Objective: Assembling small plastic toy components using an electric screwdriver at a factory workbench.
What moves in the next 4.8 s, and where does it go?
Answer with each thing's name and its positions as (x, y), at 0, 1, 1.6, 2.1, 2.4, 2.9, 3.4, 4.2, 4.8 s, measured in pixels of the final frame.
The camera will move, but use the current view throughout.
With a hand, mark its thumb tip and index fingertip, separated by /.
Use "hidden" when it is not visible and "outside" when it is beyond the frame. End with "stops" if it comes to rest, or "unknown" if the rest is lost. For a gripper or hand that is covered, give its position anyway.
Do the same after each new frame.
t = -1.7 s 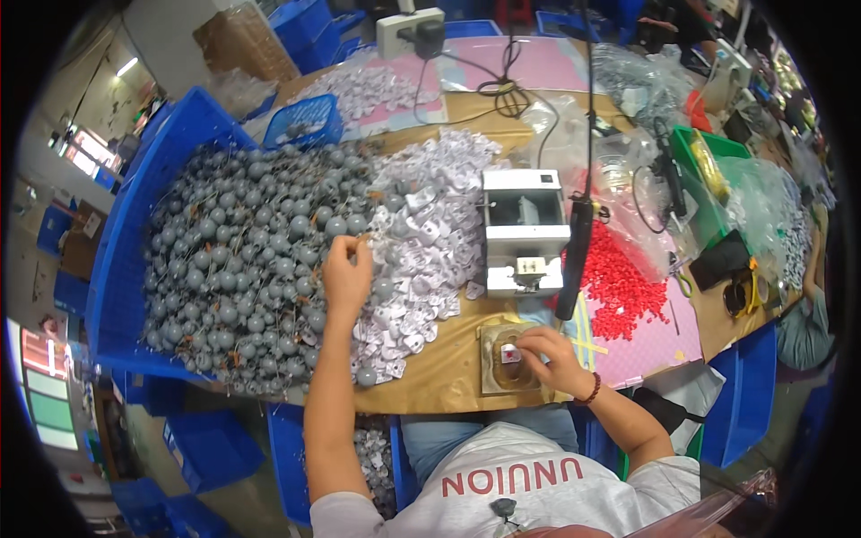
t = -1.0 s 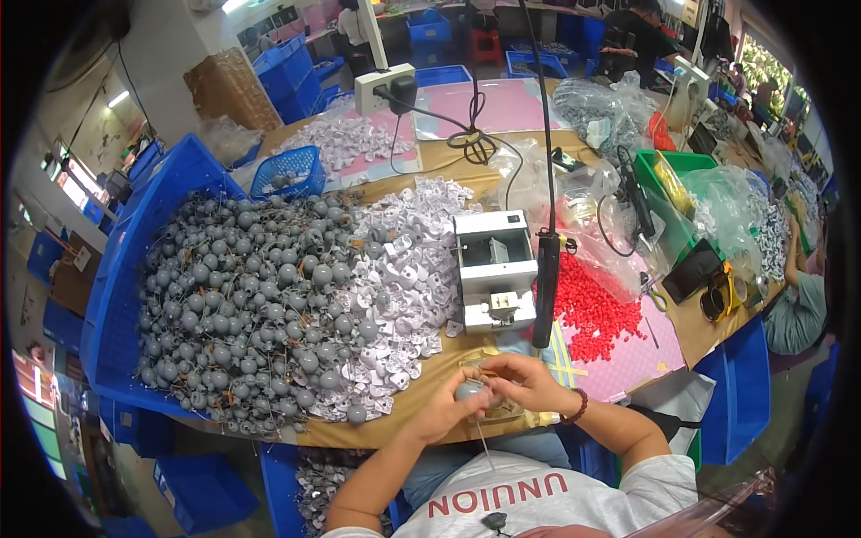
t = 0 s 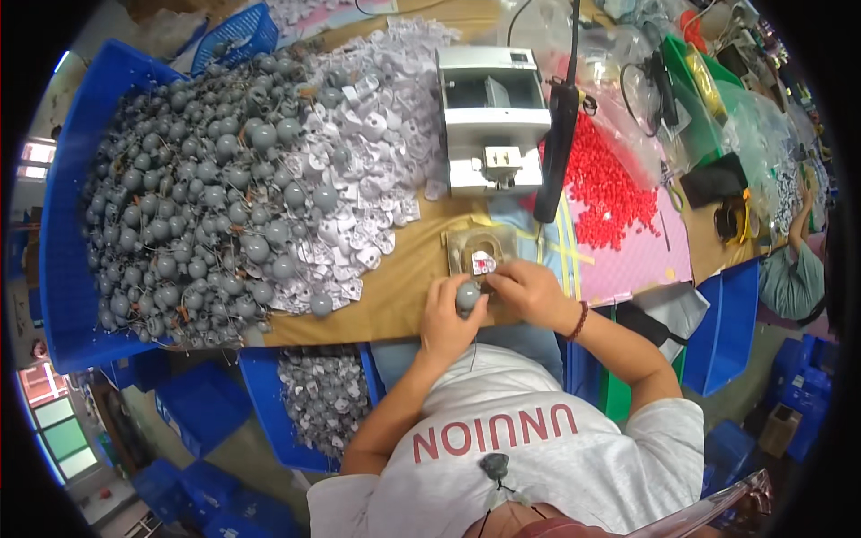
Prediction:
black electric screwdriver: (557, 151) (557, 151) (557, 151) (557, 151) (557, 151) (557, 151) (561, 150) (527, 110) (544, 207)
gray ball-shaped toy part: (468, 295) (466, 264) (465, 266) (466, 266) (467, 267) (485, 254) (490, 256) (489, 258) hidden
left hand: (482, 299)/(466, 277) (465, 283)/(481, 261) (467, 285)/(481, 265) (471, 283)/(483, 267) (469, 284)/(483, 271) (480, 275)/(480, 251) (483, 270)/(483, 251) stops
right hand: (499, 299)/(492, 282) (511, 284)/(492, 265) (513, 253)/(505, 242) (500, 249)/(490, 236) (494, 266)/(483, 249) (492, 262)/(483, 237) (546, 144)/(562, 130) (480, 126)/(490, 94) (488, 227)/(503, 175)

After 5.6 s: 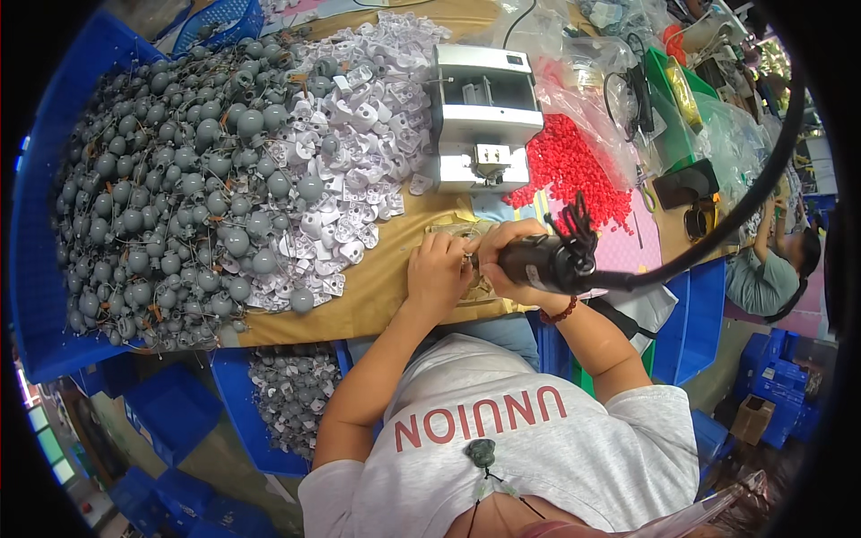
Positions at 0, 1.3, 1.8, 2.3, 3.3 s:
black electric screwdriver: (538, 264) (537, 148) stops
left hand: (464, 267)/(465, 249) (466, 267)/(464, 247) (347, 373)/(343, 347) (383, 197)/(378, 189) (297, 106)/(294, 80)
right hand: (481, 265)/(487, 244) (463, 219)/(459, 215) (555, 200)/(554, 195) (558, 203)/(557, 196) (474, 271)/(470, 256)

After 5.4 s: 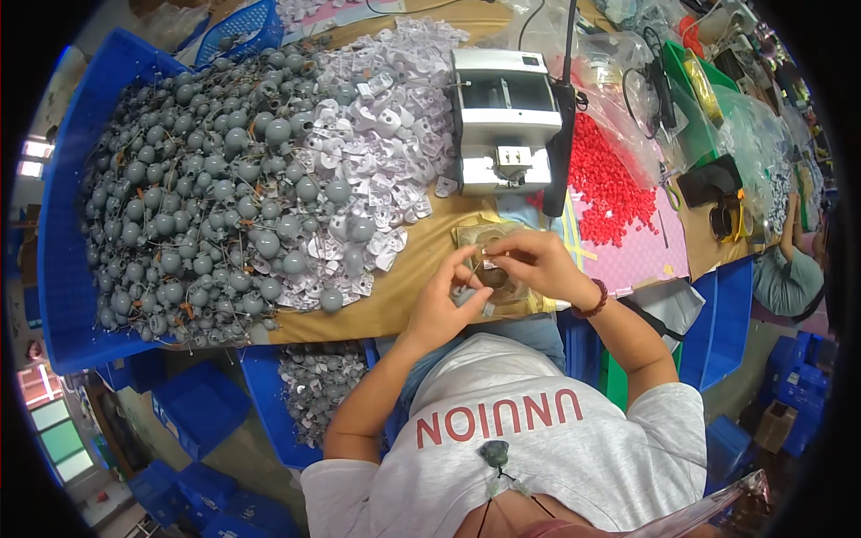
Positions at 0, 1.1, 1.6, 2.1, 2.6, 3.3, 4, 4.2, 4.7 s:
black electric screwdriver: (560, 148) (560, 148) (560, 148) (560, 148) (560, 148) (596, 148) (545, 117) (554, 184) (561, 237)
gray ball-shaped toy part: (467, 297) (476, 271) (477, 268) (495, 251) (493, 246) (497, 250) (496, 249) hidden hidden
left hand: (483, 294)/(467, 248) (477, 289)/(489, 260) (478, 286)/(492, 262) (480, 284)/(489, 264) (484, 278)/(488, 258) (492, 267)/(492, 245) stops
right hand: (496, 270)/(486, 255) (525, 268)/(516, 255) (539, 263)/(537, 245) (503, 260)/(502, 241) (493, 258)/(497, 224) (567, 152)/(594, 128) (508, 138)/(518, 104) (509, 202)/(519, 157) (506, 246)/(518, 215)

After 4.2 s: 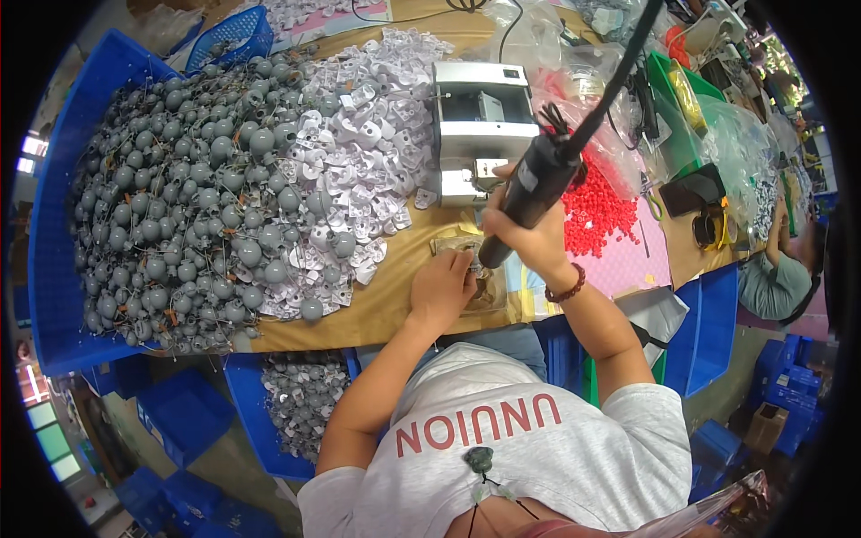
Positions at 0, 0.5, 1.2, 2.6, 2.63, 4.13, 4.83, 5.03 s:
black electric screwdriver: (530, 195) (537, 248) (537, 260) (538, 160) stops
gray ball-shaped toy part: (343, 245) (343, 245) (343, 245) (343, 245) (343, 245) (343, 245) (338, 260) (336, 266)
left hand: (469, 277)/(468, 256) (469, 277)/(468, 259) (470, 277)/(467, 261) (466, 279)/(463, 258) (466, 280)/(462, 259) (468, 284)/(470, 259) (334, 254)/(340, 235) (346, 276)/(333, 249)
right hand: (484, 214)/(495, 169) (482, 257)/(493, 226) (477, 268)/(487, 247) (469, 223)/(469, 227) (467, 223)/(468, 227) (491, 268)/(494, 264) (482, 281)/(475, 262) (444, 286)/(435, 253)

